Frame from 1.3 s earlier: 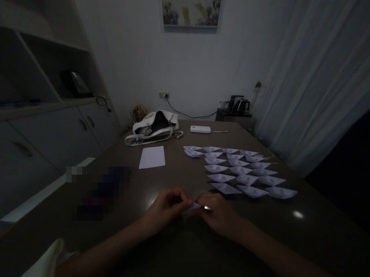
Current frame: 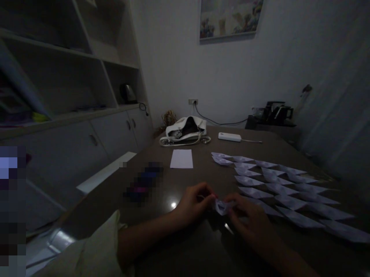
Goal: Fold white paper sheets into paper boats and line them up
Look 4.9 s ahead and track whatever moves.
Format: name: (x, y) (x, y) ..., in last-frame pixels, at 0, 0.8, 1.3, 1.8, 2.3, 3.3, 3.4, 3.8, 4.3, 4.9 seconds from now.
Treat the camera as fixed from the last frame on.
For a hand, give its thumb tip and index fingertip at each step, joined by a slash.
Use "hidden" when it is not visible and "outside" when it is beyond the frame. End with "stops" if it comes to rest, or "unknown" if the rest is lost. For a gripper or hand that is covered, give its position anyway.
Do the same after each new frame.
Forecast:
left hand: (216, 196)/(216, 198) (216, 212)/(217, 213) (216, 216)/(217, 215) (216, 206)/(216, 209) (221, 214)/(213, 207) (221, 202)/(219, 198) (220, 202)/(219, 204) (220, 207)/(216, 213) (220, 212)/(219, 211) (222, 210)/(214, 216)
right hand: (227, 210)/(223, 205) (226, 219)/(227, 220) (222, 220)/(227, 222) (220, 214)/(228, 218) (223, 207)/(235, 213) (224, 206)/(228, 198) (224, 210)/(224, 202) (221, 213)/(222, 215) (220, 211)/(223, 217) (227, 200)/(225, 219)

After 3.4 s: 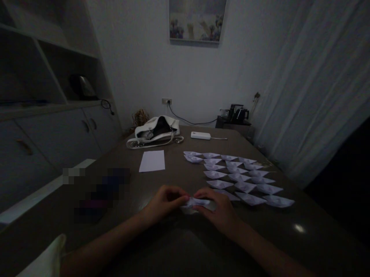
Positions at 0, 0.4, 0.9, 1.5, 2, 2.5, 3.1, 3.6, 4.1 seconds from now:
white paper boat: (195, 202) (192, 207) (195, 204) (191, 205) (196, 202) (195, 203) (194, 206) (190, 208) (190, 204)
left hand: (190, 200)/(190, 201) (190, 204)/(187, 211) (190, 209)/(190, 209) (191, 207)/(185, 214) (191, 199)/(185, 214) (192, 201)/(187, 215) (195, 204)/(192, 206) (194, 203)/(189, 204) (191, 199)/(188, 199)
right hand: (193, 207)/(194, 198) (191, 210)/(192, 212) (190, 208)/(194, 213) (195, 197)/(194, 215) (204, 188)/(202, 212) (204, 188)/(202, 213) (194, 199)/(194, 215) (190, 207)/(190, 207) (193, 202)/(187, 206)

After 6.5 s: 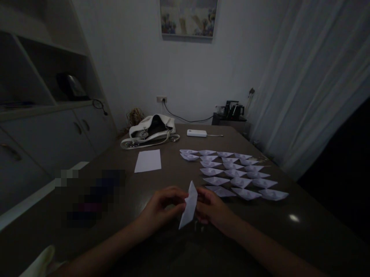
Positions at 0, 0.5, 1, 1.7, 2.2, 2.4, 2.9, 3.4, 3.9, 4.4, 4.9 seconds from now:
white paper boat: (189, 205) (188, 218) (188, 221) (186, 219) (190, 196) (191, 196) (192, 197) (191, 199) (186, 194) (184, 198) (183, 186)
left hand: (189, 206)/(192, 200) (189, 214)/(189, 219) (194, 221)/(191, 220) (184, 215)/(190, 223) (188, 207)/(187, 196) (183, 200)/(184, 196) (185, 199)/(186, 198) (182, 201)/(185, 202) (182, 194)/(183, 197) (180, 196)/(183, 194) (177, 187)/(179, 187)
right hand: (190, 202)/(186, 198) (183, 216)/(184, 206) (183, 217)/(188, 209) (182, 218)/(185, 211) (188, 200)/(193, 193) (190, 201)/(191, 190) (189, 198)/(188, 193) (187, 203)/(187, 195) (195, 194)/(191, 187) (196, 194)/(190, 185) (188, 202)/(185, 193)

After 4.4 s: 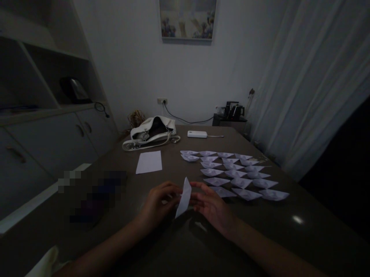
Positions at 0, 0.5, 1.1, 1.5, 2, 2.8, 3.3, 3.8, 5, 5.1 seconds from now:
white paper boat: (184, 198) (183, 186) (191, 162) (194, 163) (190, 164) stops
white paper sheet: (149, 162) (149, 162) (149, 162) (149, 162) (149, 162) (150, 161) (151, 161) (146, 154) (195, 202) (194, 208)
left hand: (180, 197)/(184, 195) (178, 187)/(180, 188) (188, 165)/(189, 165) (190, 167)/(192, 164) (153, 168)/(156, 162) (143, 170)/(146, 170) (149, 169)/(151, 165) (143, 153)/(147, 150) (176, 186)/(185, 188) (176, 182)/(187, 188)
right hand: (196, 194)/(191, 185) (189, 202)/(185, 193) (184, 222)/(179, 224) (184, 222)/(179, 225) (183, 223)/(180, 226) (184, 222)/(181, 227) (185, 222)/(181, 226) (185, 215)/(181, 211) (204, 192)/(203, 192) (203, 193)/(202, 198)

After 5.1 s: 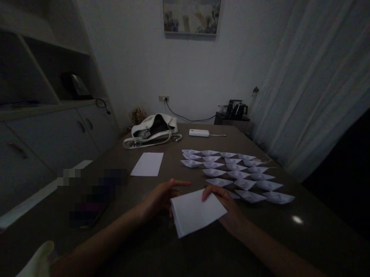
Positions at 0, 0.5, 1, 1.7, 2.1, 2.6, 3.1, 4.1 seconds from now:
white paper sheet: (197, 212) (193, 208) (191, 209) (190, 211) (191, 221) (184, 208) (195, 209) (193, 215)
left hand: (178, 182)/(189, 188) (189, 198)/(186, 203) (189, 197)/(186, 203) (187, 195)/(185, 205) (190, 204)/(186, 215) (182, 192)/(180, 201) (182, 190)/(177, 205) (191, 201)/(188, 201)
right hand: (205, 195)/(205, 200) (207, 189)/(197, 191) (197, 192)/(198, 198) (196, 196)/(196, 197) (192, 203)/(191, 206) (203, 188)/(206, 196) (202, 190)/(203, 198) (194, 199)/(199, 200)

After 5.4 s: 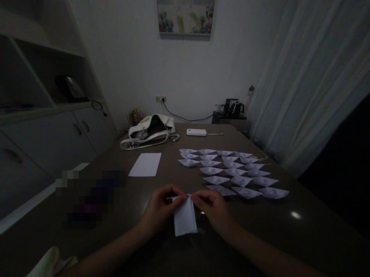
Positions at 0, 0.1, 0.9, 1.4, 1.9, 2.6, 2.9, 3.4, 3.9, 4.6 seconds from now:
white paper sheet: (184, 215) (184, 216) (195, 213) (194, 210) (195, 207) (194, 207) (195, 202) (191, 198) (188, 205) (187, 213)
left hand: (187, 196)/(185, 198) (188, 196)/(184, 200) (190, 197)/(182, 200) (189, 195)/(183, 205) (189, 194)/(184, 209) (192, 203)/(187, 228) (194, 206)/(187, 229) (192, 204)/(193, 212) (191, 207)/(198, 194) (189, 202)/(196, 202)
right hand: (190, 195)/(186, 202) (189, 196)/(186, 203) (196, 191)/(196, 200) (196, 190)/(197, 199) (199, 188)/(198, 197) (199, 187)/(199, 197) (202, 184)/(201, 193) (195, 194)/(191, 187) (189, 207)/(184, 190) (191, 201)/(189, 192)

